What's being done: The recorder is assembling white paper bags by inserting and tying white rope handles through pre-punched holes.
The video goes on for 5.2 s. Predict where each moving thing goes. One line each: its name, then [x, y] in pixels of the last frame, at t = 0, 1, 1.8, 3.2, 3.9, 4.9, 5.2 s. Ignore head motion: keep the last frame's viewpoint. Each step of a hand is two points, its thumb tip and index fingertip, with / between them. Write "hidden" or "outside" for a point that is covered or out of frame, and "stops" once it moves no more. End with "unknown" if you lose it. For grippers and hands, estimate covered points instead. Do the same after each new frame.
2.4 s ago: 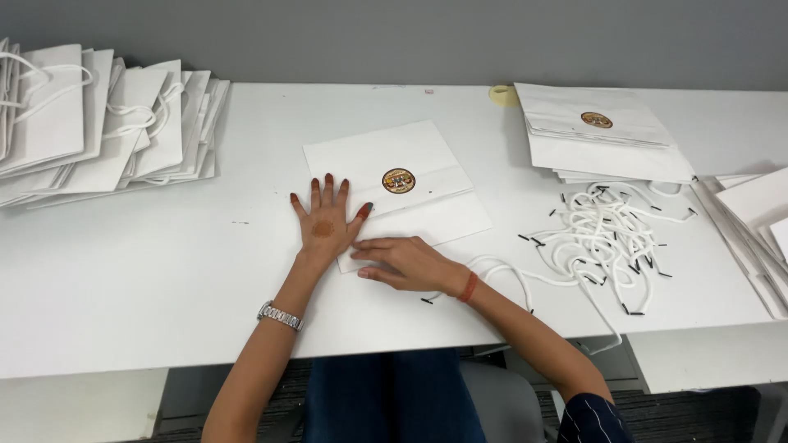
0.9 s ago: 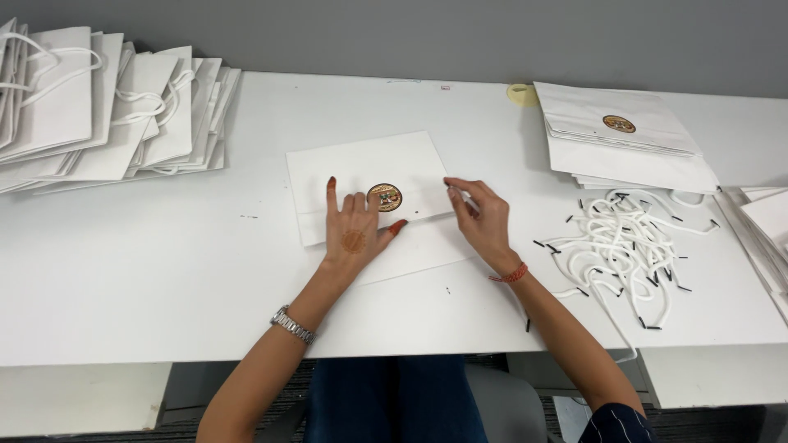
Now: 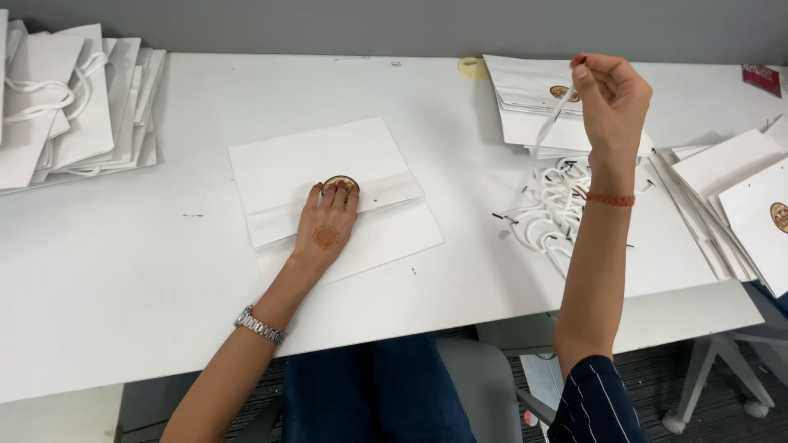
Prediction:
white paper bag with round logo: [335, 201] [335, 201] [335, 201] [328, 215] stops
white rope handle with black tips: [550, 123] [579, 133] [478, 165] [448, 215] [446, 216] [440, 209] [438, 207]
left hand: [343, 209]/[349, 186] [348, 212]/[351, 199] [488, 187]/[488, 146] [368, 232]/[363, 209] [362, 225]/[359, 211] [355, 215]/[357, 210] [357, 215]/[357, 210]
right hand: [576, 73]/[573, 69] [659, 53]/[653, 49] [536, 111]/[522, 113] [389, 219]/[377, 209] [392, 219]/[370, 208] [380, 213]/[377, 202] [382, 213]/[380, 205]

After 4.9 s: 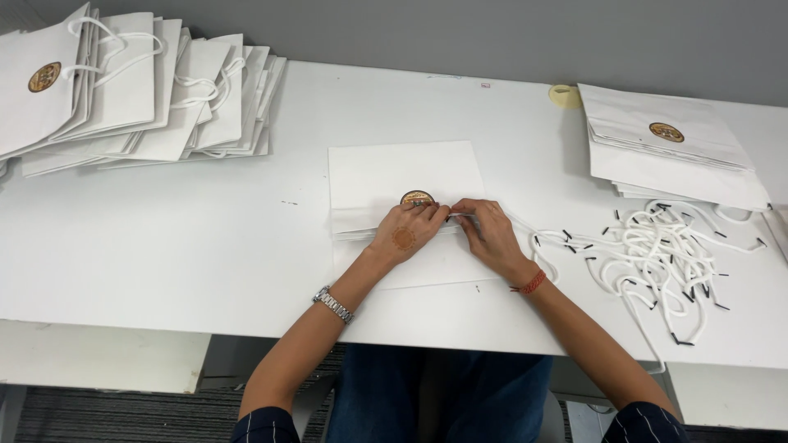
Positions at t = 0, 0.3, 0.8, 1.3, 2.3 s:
white paper bag with round logo: [410, 214] [411, 214] [410, 213] [409, 198] [415, 202]
left hand: [434, 216]/[436, 212] [435, 216]/[437, 212] [429, 218]/[437, 210] [431, 215]/[431, 195] [435, 218]/[435, 197]
right hand: [459, 218]/[457, 207] [461, 218]/[461, 210] [454, 225]/[447, 219] [448, 227]/[447, 212] [374, 325]/[362, 284]

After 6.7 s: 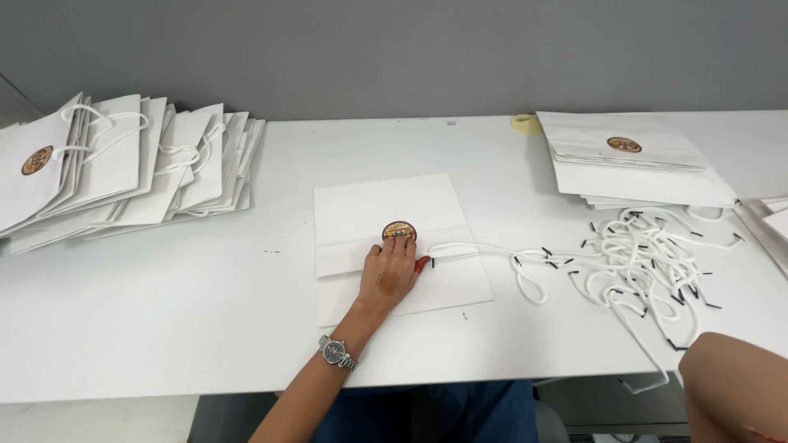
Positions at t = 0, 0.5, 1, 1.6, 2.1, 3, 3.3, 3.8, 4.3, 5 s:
white rope handle with black tips: [488, 247] [488, 247] [488, 247] [488, 247] [488, 247] [488, 247] [488, 247] [498, 244] [554, 210] [433, 229]
left hand: [425, 259]/[407, 244] [427, 252]/[409, 243] [427, 260]/[407, 252] [429, 257]/[409, 250] [427, 258]/[407, 251] [423, 261]/[404, 250] [422, 262]/[405, 249] [425, 261]/[404, 250] [417, 261]/[401, 248] [383, 281]/[380, 251]

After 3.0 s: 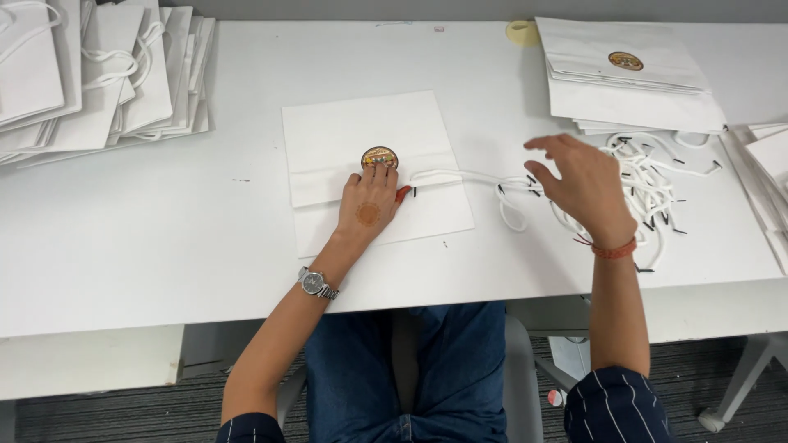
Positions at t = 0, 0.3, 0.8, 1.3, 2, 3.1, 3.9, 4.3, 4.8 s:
white paper bag with round logo: [373, 170] [373, 170] [373, 170] [373, 170] [396, 184] [399, 180] stops
white rope handle with black tips: [470, 175] [470, 175] [491, 172] [557, 133] [420, 155] [422, 150] stops
left hand: [408, 190]/[388, 178] [407, 191]/[388, 177] [410, 190]/[388, 178] [402, 190]/[385, 175] [366, 211]/[362, 179] [368, 204]/[366, 185] [367, 198]/[367, 186] [366, 190]/[371, 180] [363, 182]/[373, 173]
right hand: [529, 165]/[529, 150] [538, 181]/[532, 175] [577, 175]/[576, 166] [720, 93]/[712, 92] [380, 176]/[375, 165] [379, 187]/[373, 182] [384, 188]/[373, 184] stops

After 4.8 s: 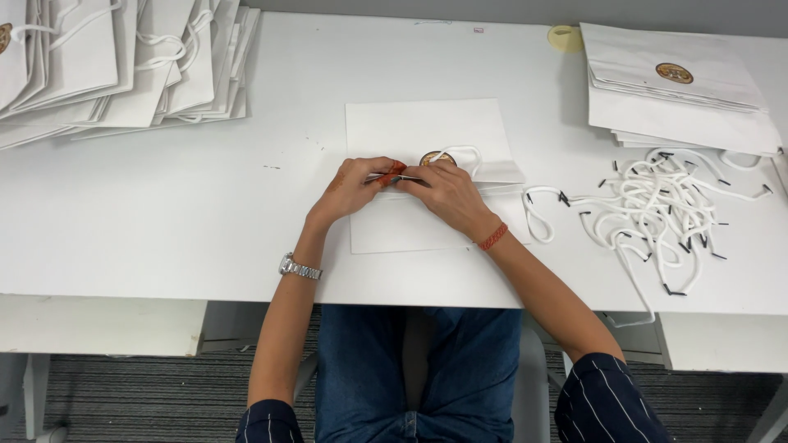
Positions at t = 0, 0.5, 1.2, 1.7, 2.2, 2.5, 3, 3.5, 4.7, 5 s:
white paper bag with round logo: [432, 175] [433, 172] [433, 163] [414, 146] [414, 146] [414, 146] [414, 146] [414, 146] [416, 145] [404, 162]
white rope handle with black tips: [458, 148] [449, 146] [433, 140] [415, 128] [415, 128] [415, 128] [415, 128] [415, 128] [415, 128] [407, 142]
white rope handle with black tips: [540, 230] [540, 230] [540, 230] [540, 230] [533, 219] [521, 189] [483, 180] [445, 178] [498, 262] [495, 260]
left hand: [392, 177]/[403, 169] [386, 179]/[402, 169] [385, 186]/[404, 155] [365, 169]/[373, 140] [387, 172]/[391, 149] [420, 180]/[417, 153] [407, 165]/[391, 171] [390, 172]/[390, 168] [404, 160]/[404, 148] [396, 156]/[395, 153]
right hand: [415, 188]/[401, 182] [408, 190]/[404, 184] [410, 182]/[412, 179] [509, 136]/[519, 131] [537, 198]/[542, 201] [526, 179]/[522, 179] [490, 167]/[485, 172] [482, 179]/[475, 177] [467, 182]/[465, 179] [459, 188]/[461, 183]

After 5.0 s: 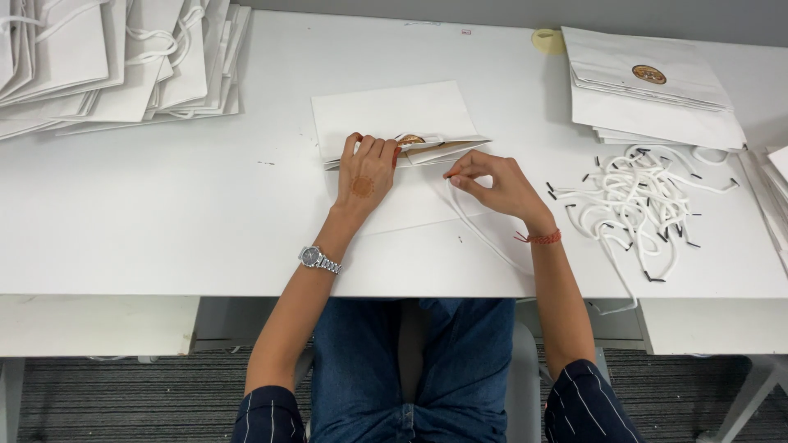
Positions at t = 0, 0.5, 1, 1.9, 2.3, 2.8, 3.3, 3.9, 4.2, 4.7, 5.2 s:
white paper bag with round logo: [400, 155] [395, 168] [392, 170] [388, 168] [386, 166] [394, 162] [397, 169] [395, 173] [397, 174] stops
white rope handle with black tips: [405, 135] hidden hidden hidden hidden [417, 138] [373, 157] [367, 155] [369, 155] [372, 154] [378, 154]
white rope handle with black tips: [495, 249] [500, 236] [497, 236] [499, 240] [497, 238] [496, 240] [469, 230] [466, 222] [467, 225] [461, 217] [460, 218]
left hand: [392, 150]/[392, 147] [384, 149]/[382, 150] [380, 146]/[378, 143] [374, 147]/[371, 145] [375, 146]/[372, 144] [401, 157]/[401, 138] [421, 171]/[429, 162] [427, 168]/[425, 163] [426, 172]/[426, 164] stops
right hand: [455, 180]/[457, 176] [455, 170]/[458, 166] [446, 179]/[447, 175] [443, 179]/[443, 176] [439, 181]/[440, 176] [441, 174]/[441, 169] [442, 175]/[442, 169] [444, 177]/[444, 170] [441, 175]/[447, 175] [440, 179]/[447, 186] [437, 181]/[447, 183]

